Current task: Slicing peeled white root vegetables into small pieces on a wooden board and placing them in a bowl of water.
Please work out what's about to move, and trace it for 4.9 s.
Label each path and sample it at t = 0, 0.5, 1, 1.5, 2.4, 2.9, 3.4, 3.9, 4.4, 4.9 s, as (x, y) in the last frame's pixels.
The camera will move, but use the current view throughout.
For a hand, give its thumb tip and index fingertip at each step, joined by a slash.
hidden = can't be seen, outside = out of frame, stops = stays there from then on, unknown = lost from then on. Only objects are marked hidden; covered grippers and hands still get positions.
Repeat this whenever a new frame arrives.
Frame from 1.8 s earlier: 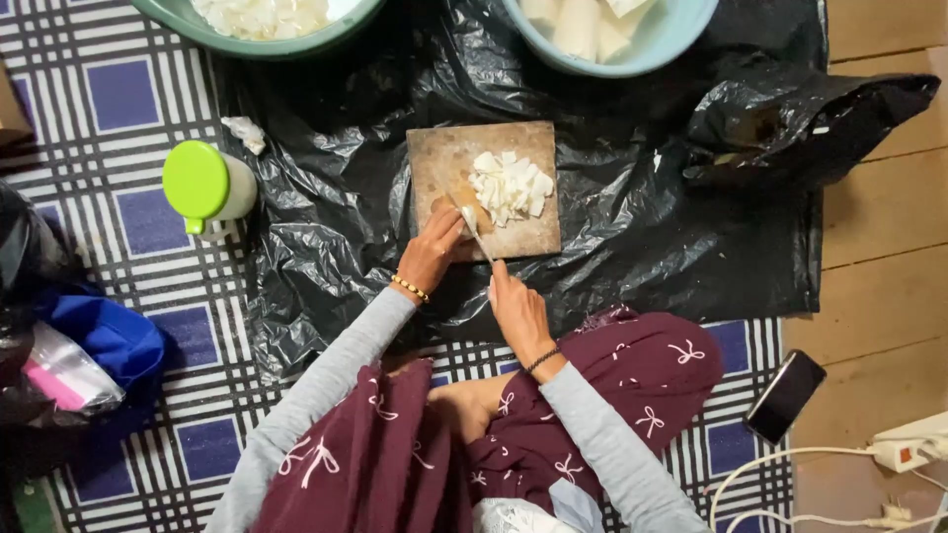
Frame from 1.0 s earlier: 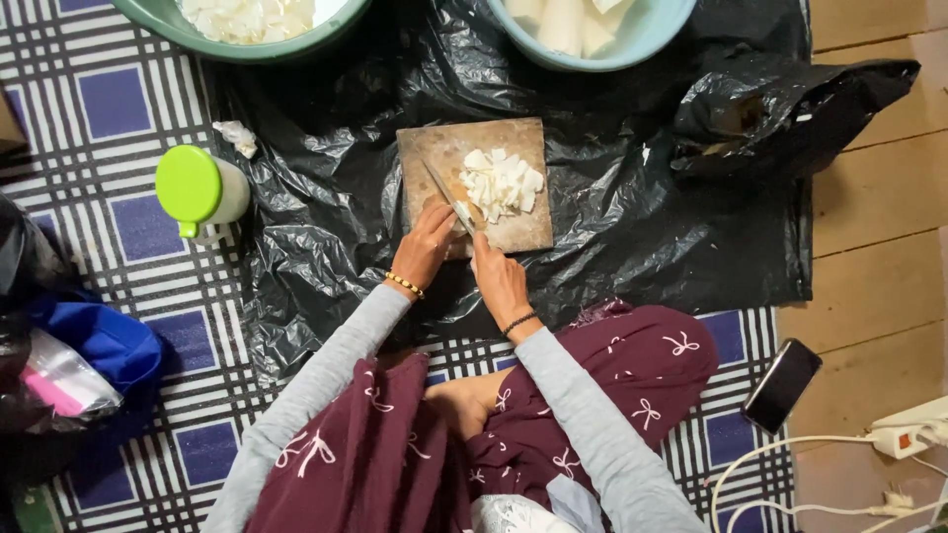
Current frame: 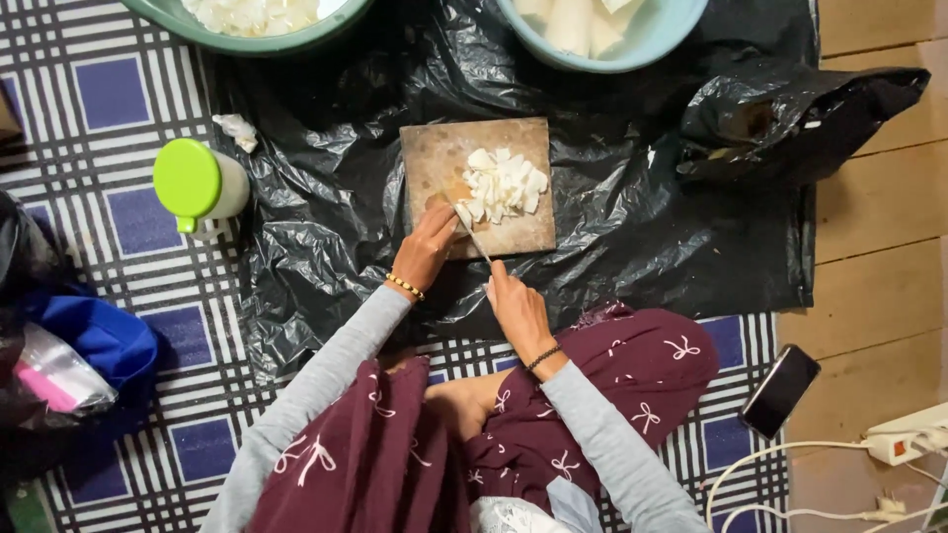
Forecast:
kitchen knife with red handle: (477, 241) (460, 215) (469, 232) (454, 214) (451, 205) (461, 214) (474, 211) (468, 236) (455, 211) (462, 217)
right hand: (491, 283)/(495, 270) (480, 258)/(483, 250) (486, 272)/(487, 258) (477, 261)/(481, 254) (469, 252)/(474, 246) (480, 262)/(484, 254) (493, 251)/(497, 242) (487, 279)/(488, 274) (473, 254)/(478, 250) (481, 261)/(483, 257)

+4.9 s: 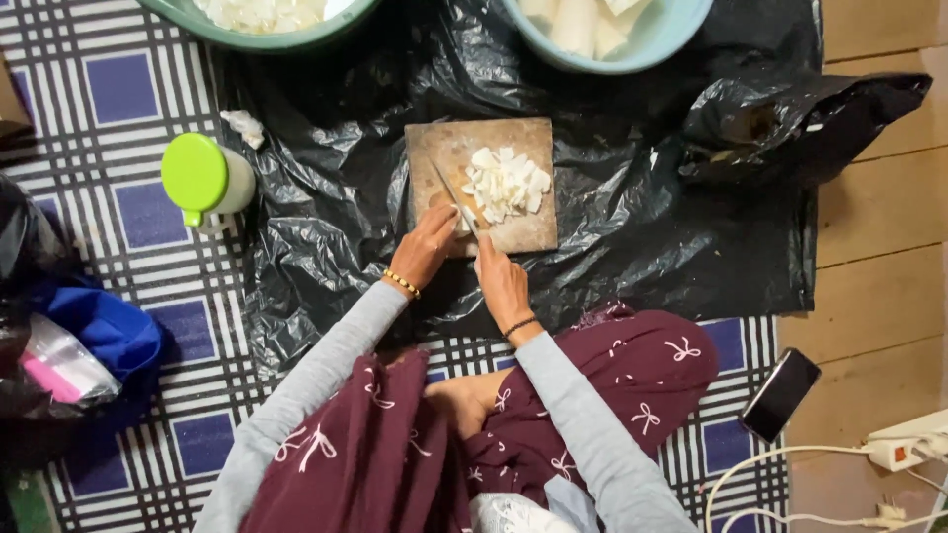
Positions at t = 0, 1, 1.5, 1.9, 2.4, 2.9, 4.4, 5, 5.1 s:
kitchen knife with red handle: (464, 212) (475, 235) (461, 208) (465, 209) (469, 213) (474, 223) (466, 211) (472, 217) (478, 231)
right hand: (483, 255)/(485, 251) (489, 275)/(490, 261) (479, 252)/(482, 244) (485, 252)/(488, 244) (486, 258)/(489, 243) (489, 260)/(489, 246) (485, 253)/(487, 249) (491, 259)/(493, 245) (494, 275)/(496, 254)

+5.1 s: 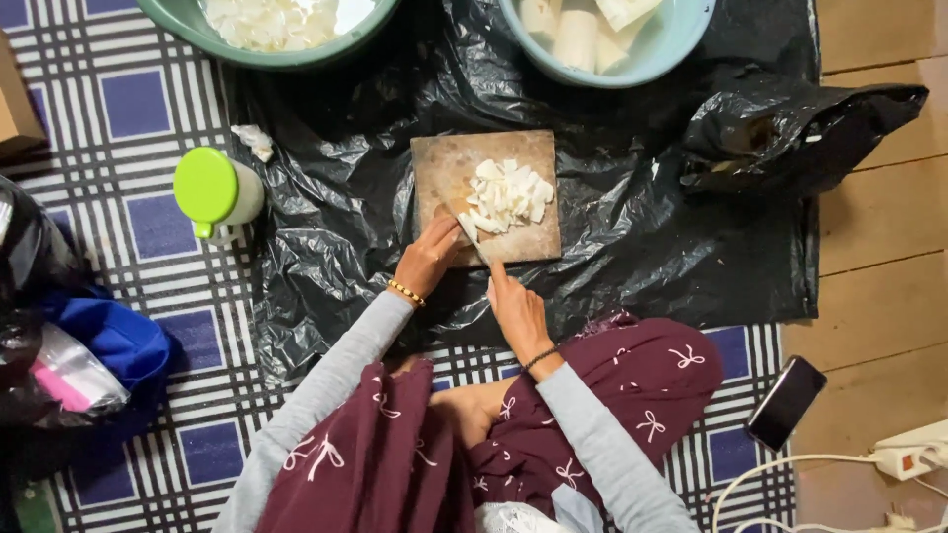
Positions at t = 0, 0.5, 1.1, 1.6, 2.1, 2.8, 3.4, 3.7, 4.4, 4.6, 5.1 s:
kitchen knife with red handle: (477, 243) (471, 221) (465, 213) (477, 252) (465, 237) (467, 234) (465, 233) (466, 224) (473, 192) (490, 218) (483, 256)
right hand: (494, 286)/(495, 265) (487, 268)/(490, 261) (485, 261)/(487, 249) (494, 292)/(496, 283) (481, 277)/(485, 269) (480, 276)/(484, 269) (486, 284)/(488, 275) (482, 267)/(485, 255) (495, 237)/(500, 220) (497, 249)/(504, 238) (498, 296)/(500, 283)

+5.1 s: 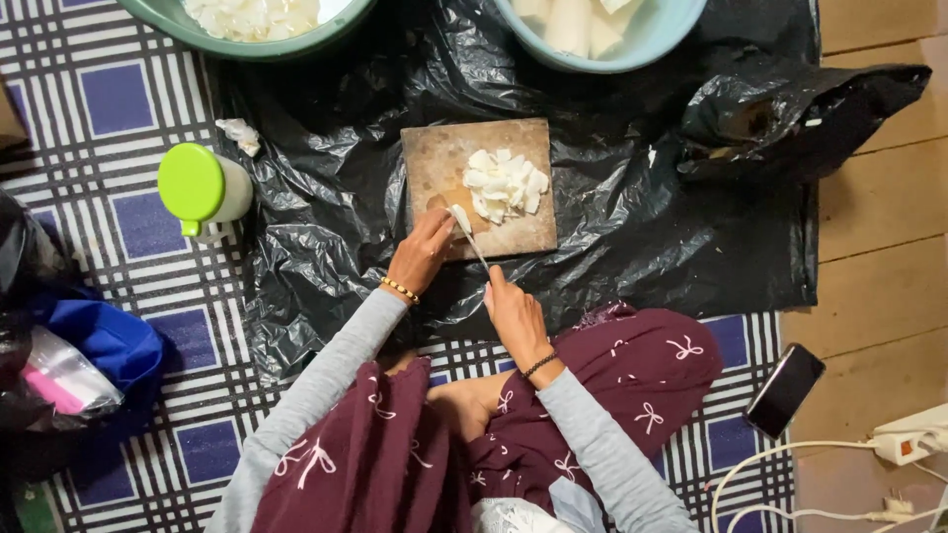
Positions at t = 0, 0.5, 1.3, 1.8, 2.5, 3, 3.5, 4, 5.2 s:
kitchen knife with red handle: (477, 249) (462, 215) (451, 197) (476, 238) (473, 232) (470, 227) (469, 223) (460, 204) (455, 206)
right hand: (490, 289)/(494, 276) (480, 258)/(482, 252) (473, 235)/(474, 230) (493, 279)/(495, 268) (489, 275)/(489, 254) (488, 273)/(490, 254) (484, 270)/(486, 261) (479, 248)/(484, 243) (477, 261)/(483, 256)

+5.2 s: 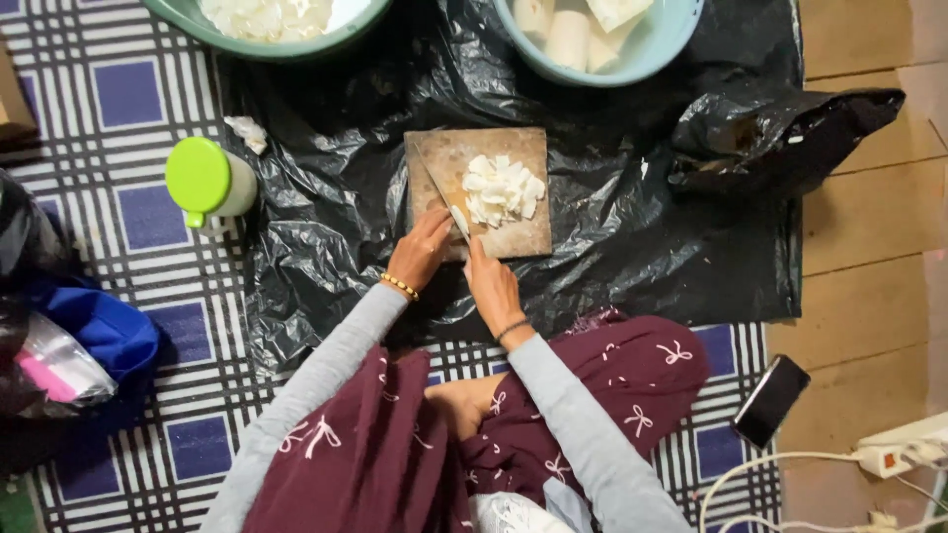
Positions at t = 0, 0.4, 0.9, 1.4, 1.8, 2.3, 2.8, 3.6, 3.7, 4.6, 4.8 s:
kitchen knife with red handle: (449, 206) (451, 214) (448, 207) (453, 206) (476, 233) (466, 224) (460, 220) (449, 209) (452, 210) (462, 237) (468, 248)
right hand: (471, 261)/(476, 256) (471, 259)/(474, 254) (467, 258)/(472, 245) (474, 256)/(478, 234) (485, 262)/(490, 251) (486, 264)/(488, 253) (482, 268)/(482, 253) (475, 256)/(477, 250) (475, 257)/(478, 250) (481, 281)/(483, 269) (485, 288)/(486, 279)

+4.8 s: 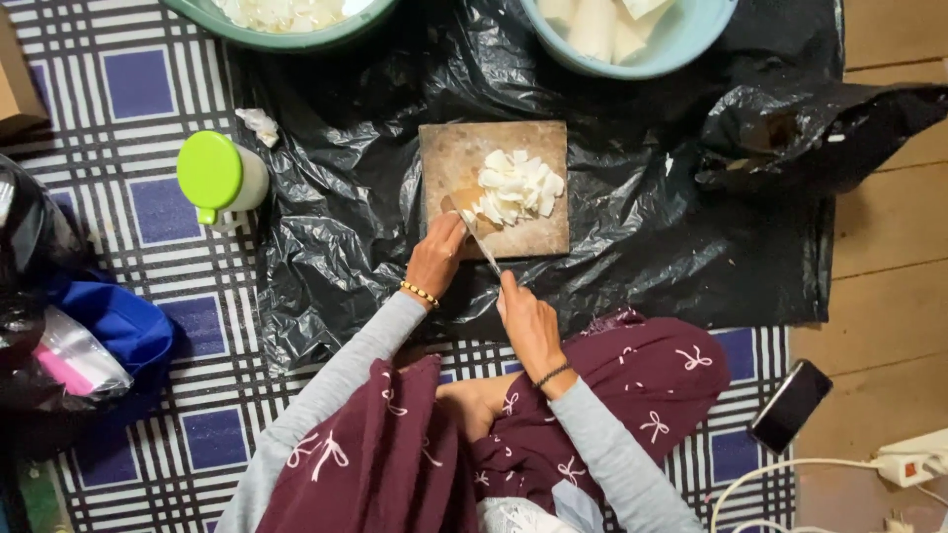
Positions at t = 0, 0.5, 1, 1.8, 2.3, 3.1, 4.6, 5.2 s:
kitchen knife with red handle: (487, 253) (471, 216) (488, 253) (487, 252) (481, 246) (467, 217) (471, 240) (473, 240)
right hand: (504, 294)/(506, 284) (494, 263)/(496, 255) (503, 291)/(505, 277) (503, 292)/(504, 281) (500, 284)/(500, 271) (491, 260)/(494, 257) (492, 286)/(493, 272) (487, 282)/(490, 270)

